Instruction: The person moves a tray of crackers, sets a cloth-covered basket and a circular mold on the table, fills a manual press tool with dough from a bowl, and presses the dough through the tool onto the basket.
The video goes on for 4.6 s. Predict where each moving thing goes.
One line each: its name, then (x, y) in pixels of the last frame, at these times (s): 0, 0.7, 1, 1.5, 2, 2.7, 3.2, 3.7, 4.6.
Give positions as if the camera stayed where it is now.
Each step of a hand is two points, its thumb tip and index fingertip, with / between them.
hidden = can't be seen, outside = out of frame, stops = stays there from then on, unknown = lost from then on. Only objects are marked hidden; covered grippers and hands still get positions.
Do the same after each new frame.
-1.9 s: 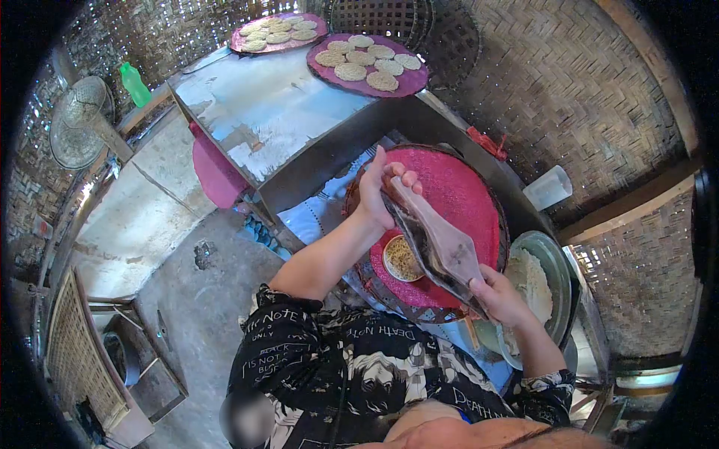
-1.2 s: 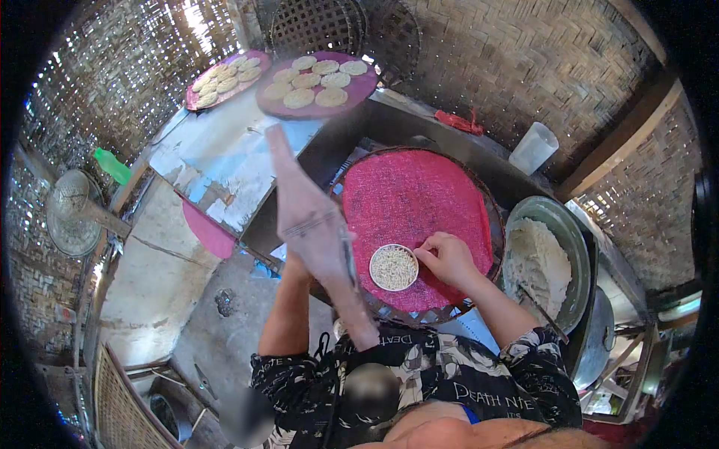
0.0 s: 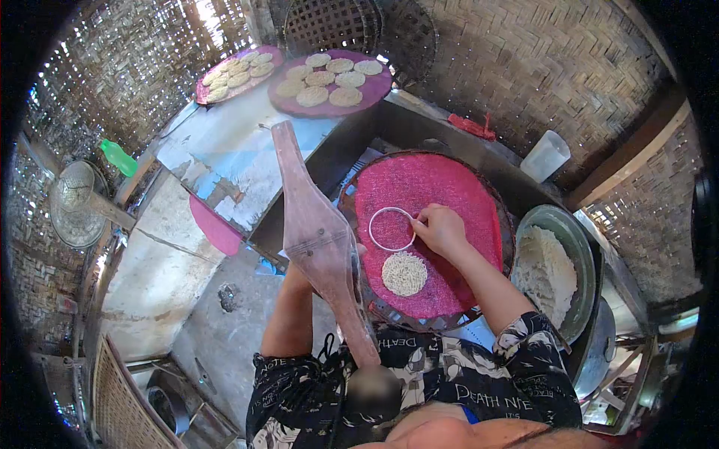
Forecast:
wooden press plunger with handles: (318, 242) (418, 191) (427, 196) (402, 197) (420, 205) (419, 213) (370, 185) (286, 235) (295, 233)
press barrel with dark handles: (351, 256) (385, 209) (404, 214) (389, 215) (406, 220) (406, 229) (350, 197) (316, 248) (325, 246)
left hand: (361, 250)/(348, 239) (310, 142)/(358, 115) (317, 125)/(355, 114) (298, 131)/(332, 128) (320, 144)/(351, 144) (324, 143)/(356, 146) (377, 195)/(372, 181) (313, 235)/(298, 214) (323, 235)/(307, 212)
right hand: (415, 223)/(422, 225) (456, 212)/(422, 238) (459, 205)/(442, 236) (431, 207)/(430, 239) (450, 216)/(459, 240) (447, 231)/(450, 249) (421, 214)/(411, 201) (407, 243)/(403, 209) (416, 218)/(421, 216)

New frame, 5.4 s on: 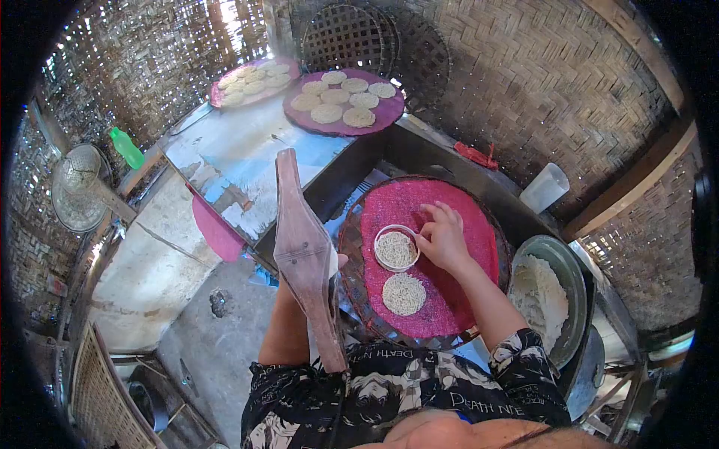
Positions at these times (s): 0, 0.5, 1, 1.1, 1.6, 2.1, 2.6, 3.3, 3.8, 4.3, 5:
wooden press plunger with handles: (303, 250) (306, 251) (308, 251) (308, 251) (305, 253) (402, 241) (582, 353) (608, 343) (568, 339) (553, 339) (541, 340)
press barrel with dark handles: (331, 264) (336, 265) (337, 265) (336, 264) (334, 266) (384, 254) (534, 339) (596, 327) (558, 320) (542, 320) (530, 319)
white ring mold: (397, 247) (394, 248) (397, 249) (398, 244) (391, 213) stops
wooden spatula stick: hidden hidden hidden hidden hidden hidden hidden (537, 351) (584, 348) (562, 356) (571, 364)
left hand: (341, 256)/(325, 239) (345, 254)/(332, 249) (345, 256)/(332, 246) (344, 257)/(331, 245) (340, 258)/(325, 240) (401, 259)/(392, 245) (516, 341)/(524, 329) (596, 345)/(599, 331) (554, 346)/(569, 315) (551, 314)/(549, 308) (545, 317)/(545, 292)
right hand: (419, 239)/(424, 238) (417, 242)/(420, 238) (421, 243)/(424, 240) (422, 238)/(425, 236) (412, 211)/(414, 207) (419, 200)/(423, 171) (578, 348)/(601, 324) (541, 337)/(552, 328) (579, 351)/(579, 349) (555, 356)/(554, 357) (569, 366)/(571, 367)

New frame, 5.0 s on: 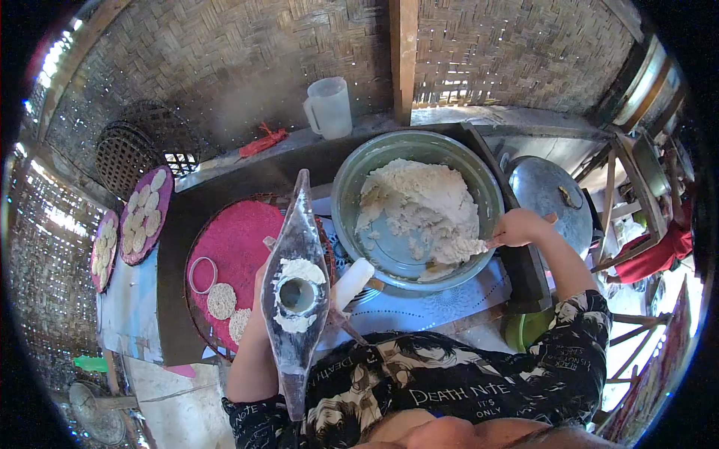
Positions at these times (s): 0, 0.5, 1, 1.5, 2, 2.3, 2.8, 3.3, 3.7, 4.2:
wooden press plunger with handles: (346, 296) (363, 289) (377, 283) (370, 282) (360, 272) (374, 284) (364, 277) (362, 287) (369, 284) (347, 279)
press barrel with dark handles: (297, 294) (370, 265) (365, 249) (360, 238) (341, 225) (368, 240) (345, 228) (356, 238) (356, 232) (350, 228)
wooden spatula stick: (494, 240) (486, 223) (469, 231) (480, 215) (482, 189) (462, 208) (474, 199) (459, 194) (466, 196) (481, 175)
left hand: (311, 280)/(309, 246) (384, 265)/(383, 233) (375, 236)/(371, 211) (374, 235)/(368, 206) (352, 220)/(355, 207) (377, 237)/(374, 215) (363, 233)/(360, 210) (367, 239)/(363, 213) (371, 236)/(365, 210) (359, 232)/(352, 210)
right hand: (490, 246)/(501, 241) (519, 228)/(503, 233) (434, 259)/(429, 243) (468, 236)/(470, 222) (487, 201)/(495, 190) (439, 231)/(444, 220) (482, 209)/(485, 196) (450, 216)/(451, 202) (469, 208)/(475, 197) (492, 186)/(498, 173)

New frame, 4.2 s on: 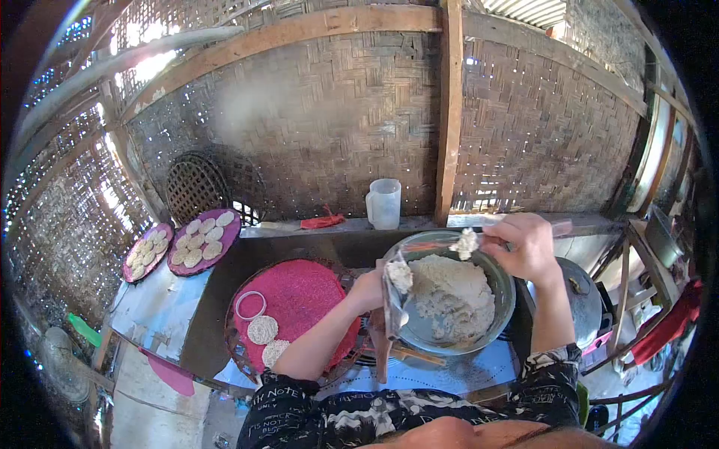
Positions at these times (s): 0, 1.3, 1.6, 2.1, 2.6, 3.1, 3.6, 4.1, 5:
wooden press plunger with handles: (383, 328) (394, 328) (384, 332) (412, 290) (409, 303) (418, 299) (417, 310) (390, 314) (416, 266)
press barrel with dark handles: (393, 288) (397, 292) (400, 297) (399, 261) (395, 257) (403, 261) (406, 270) (367, 246) (367, 275)
wooden spatula stick: (483, 239) (474, 268) (465, 278) (465, 271) (452, 288) (467, 273) (468, 272) (439, 289) (440, 316)
left hand: (400, 291)/(396, 277) (407, 292)/(401, 280) (406, 298)/(400, 285) (410, 258)/(403, 242) (406, 263)/(401, 247) (404, 255)/(409, 253) (414, 263)/(418, 256) (367, 267)/(375, 266) (395, 262)/(385, 248)
right hand: (489, 245)/(493, 238) (473, 274)/(477, 266) (450, 286)/(451, 277) (469, 283)/(470, 278) (463, 292)/(467, 287) (473, 283)/(478, 277) (475, 277)/(479, 271) (454, 298)/(455, 291) (458, 324)/(457, 322)

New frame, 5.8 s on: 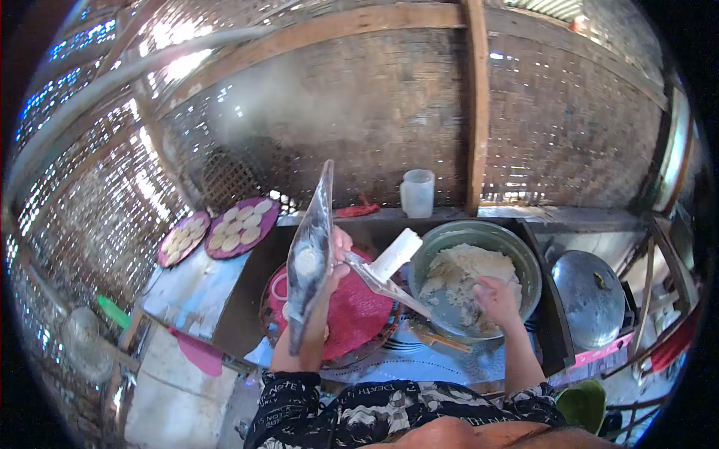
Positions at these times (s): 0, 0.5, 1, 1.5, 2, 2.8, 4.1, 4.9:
wooden press plunger with handles: (383, 272) (347, 307) (241, 280) (234, 276) (265, 267) (280, 254) (274, 261) (229, 290)
press barrel with dark handles: (309, 260) (232, 324) (239, 298) (252, 285) (215, 289) (271, 273) (268, 273) (244, 300)
wooden spatula stick: (480, 297) (479, 315) stops
left hand: (353, 269)/(338, 255) (249, 326)/(241, 279) (249, 308)/(245, 290) (263, 299)/(256, 275) (178, 271)/(190, 219) (234, 238)/(246, 230) (228, 239)/(239, 239) (238, 291)/(235, 281)
right hand: (477, 289)/(478, 281) (382, 282)/(330, 274) (242, 301)/(238, 250) (237, 306)/(233, 261) (269, 273)/(267, 309) (294, 251)/(306, 282) (283, 265)/(295, 273) (294, 274)/(304, 274)

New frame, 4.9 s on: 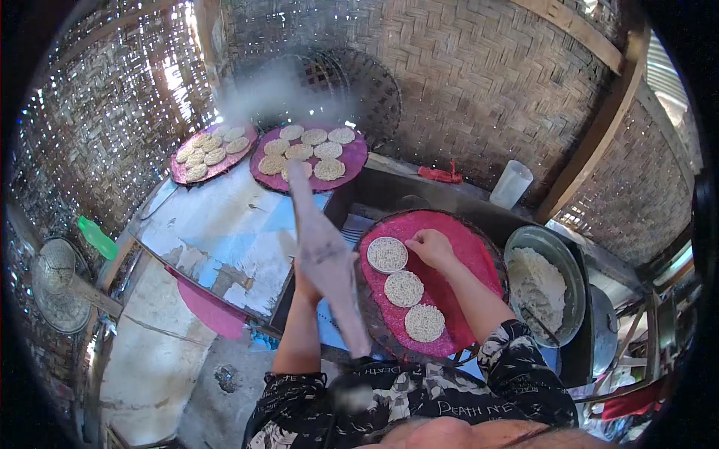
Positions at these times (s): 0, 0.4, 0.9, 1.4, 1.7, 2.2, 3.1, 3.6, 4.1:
wooden press plunger with handles: (322, 254) (297, 283) (315, 317) (375, 315) (488, 299) (521, 297) (491, 284) (492, 301) (499, 303)
press barrel with dark handles: (348, 273) (328, 301) (345, 323) (403, 327) (464, 307) (500, 312) (479, 299) (482, 313) (488, 315)
white ring mold: (386, 255) (389, 252) (465, 303) (467, 316) stops
left hand: (340, 258)/(336, 241) (315, 279)/(312, 267) (337, 296)/(338, 289) (397, 304)/(386, 289) (480, 304)/(473, 284) (441, 219)/(483, 221) (407, 228)/(437, 229) (409, 238)/(441, 244) (419, 242)/(451, 247)
right hand: (407, 243)/(414, 244) (408, 244)/(414, 243) (484, 293)/(488, 291) (486, 303)/(491, 301) (513, 326)/(488, 342) (537, 301)/(516, 331) (514, 287)/(511, 308) (512, 305)/(512, 322) (521, 307)/(521, 325)

